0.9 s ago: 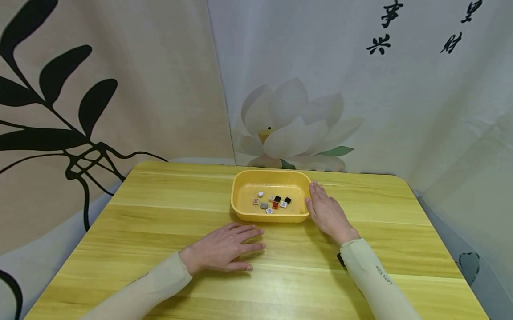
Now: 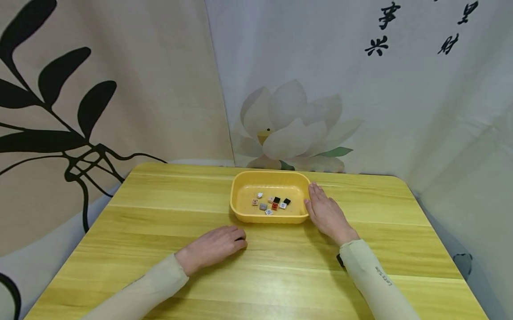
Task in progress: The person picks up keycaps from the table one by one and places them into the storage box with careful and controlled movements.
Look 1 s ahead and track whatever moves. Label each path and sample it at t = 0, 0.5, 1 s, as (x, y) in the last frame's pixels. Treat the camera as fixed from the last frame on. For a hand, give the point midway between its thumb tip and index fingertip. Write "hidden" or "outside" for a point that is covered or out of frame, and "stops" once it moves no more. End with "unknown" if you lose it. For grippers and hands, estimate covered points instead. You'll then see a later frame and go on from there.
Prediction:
left hand: (237, 244) (247, 226) unknown

